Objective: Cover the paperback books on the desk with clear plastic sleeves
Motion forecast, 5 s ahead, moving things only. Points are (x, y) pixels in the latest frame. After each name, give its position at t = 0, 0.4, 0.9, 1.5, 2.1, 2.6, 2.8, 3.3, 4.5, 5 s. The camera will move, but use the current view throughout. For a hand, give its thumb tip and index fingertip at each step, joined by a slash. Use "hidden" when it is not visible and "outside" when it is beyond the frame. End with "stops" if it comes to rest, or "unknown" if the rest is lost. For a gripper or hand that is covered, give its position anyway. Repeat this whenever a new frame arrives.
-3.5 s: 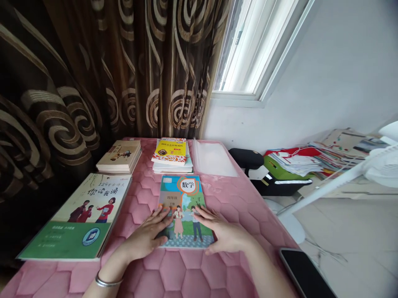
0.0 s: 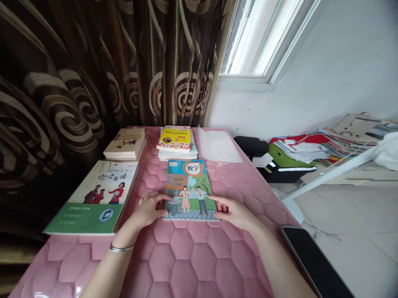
left hand: (164, 213)/(171, 201) (174, 217)/(182, 213) (180, 221)/(181, 216) (167, 221)/(170, 212) (163, 223)/(170, 212) (172, 227)/(171, 212) (172, 222)/(172, 213) (189, 222)/(192, 219) (168, 209)/(170, 204) (167, 204)/(162, 201)
right hand: (216, 215)/(206, 199) (211, 213)/(208, 208) (194, 221)/(196, 217) (218, 222)/(209, 214) (224, 223)/(211, 213) (218, 215)/(213, 214) (218, 215)/(213, 215) (191, 224)/(195, 220) (220, 221)/(209, 212) (201, 189)/(206, 189)

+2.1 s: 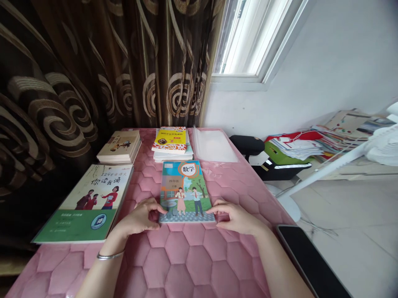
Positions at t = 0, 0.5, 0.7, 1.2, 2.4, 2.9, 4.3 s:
left hand: (158, 227)/(165, 215) (167, 230)/(166, 215) (167, 226)/(166, 216) (184, 225)/(187, 222) (163, 212)/(166, 207) (161, 208)/(157, 204) unknown
right hand: (219, 224)/(206, 215) (213, 217)/(208, 216) (213, 216)/(208, 217) (186, 227)/(190, 222) (215, 222)/(205, 214) (196, 191)/(202, 190) (212, 189)/(217, 195)

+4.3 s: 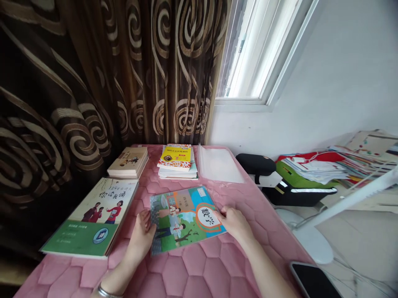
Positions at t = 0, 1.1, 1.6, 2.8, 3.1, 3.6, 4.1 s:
blue math textbook with two children on the cover: (185, 216) (187, 199) stops
right hand: (216, 210)/(221, 217) (215, 203)/(214, 201) (216, 206)/(214, 202) (200, 220)/(197, 220) (215, 221)/(205, 219) (223, 222)/(209, 219) (191, 220)/(193, 214)

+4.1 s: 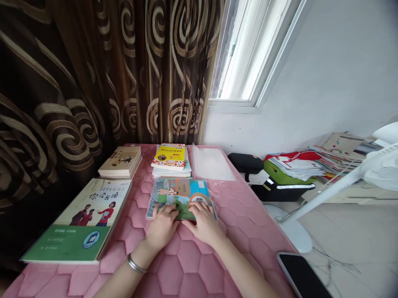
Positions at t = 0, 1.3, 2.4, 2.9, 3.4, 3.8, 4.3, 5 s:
blue math textbook with two children on the cover: (182, 198) (182, 198) (177, 223) (176, 217) (179, 207) stops
left hand: (174, 219)/(181, 215) (150, 216)/(158, 217) (153, 234)/(164, 233) (148, 216)/(159, 213) (155, 203)/(163, 201) (158, 209)/(166, 209) (175, 246)/(181, 235) (169, 245)/(177, 240)
right hand: (186, 220)/(188, 213) (216, 219)/(203, 212) (204, 206)/(201, 206) (199, 223)/(201, 225) (200, 212)/(204, 220) (200, 212)/(201, 213) (200, 212)/(196, 207) (184, 245)/(182, 233)

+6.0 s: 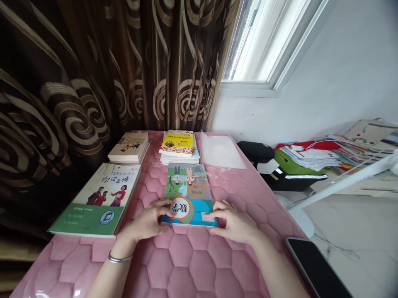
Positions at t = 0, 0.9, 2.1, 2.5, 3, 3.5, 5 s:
blue math textbook with two children on the cover: (188, 192) (188, 192) (193, 206) (193, 207) (194, 188) (192, 182) (191, 182)
left hand: (165, 228)/(175, 220) (166, 226)/(174, 221) (156, 218)/(171, 215) (168, 221)/(169, 213) (166, 181)/(167, 177) (166, 179)/(169, 176) (161, 199)/(163, 202)
right hand: (210, 231)/(203, 219) (210, 225)/(201, 218) (218, 202)/(219, 195) (216, 188)/(218, 186) (221, 193)/(224, 201) (219, 188)/(220, 193) (216, 201)/(213, 200)

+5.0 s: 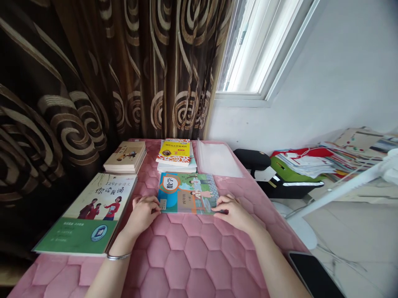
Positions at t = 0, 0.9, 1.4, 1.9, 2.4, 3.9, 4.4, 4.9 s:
blue math textbook with two children on the cover: (188, 192) (188, 192) (188, 192) (188, 192) (188, 192) (186, 217) (181, 208) (183, 202)
left hand: (157, 211)/(160, 214) (181, 212)/(183, 213) (158, 210)/(163, 212) (153, 211)/(162, 211) (144, 213)/(161, 209) (157, 203)/(162, 195) (160, 198)/(157, 192) (165, 200)/(168, 198)
right hand: (214, 213)/(211, 212) (189, 213)/(191, 212) (216, 212)/(206, 207) (225, 214)/(211, 207) (230, 213)/(214, 207) (200, 215)/(210, 217) (201, 206)/(204, 204) (203, 200)/(201, 201)

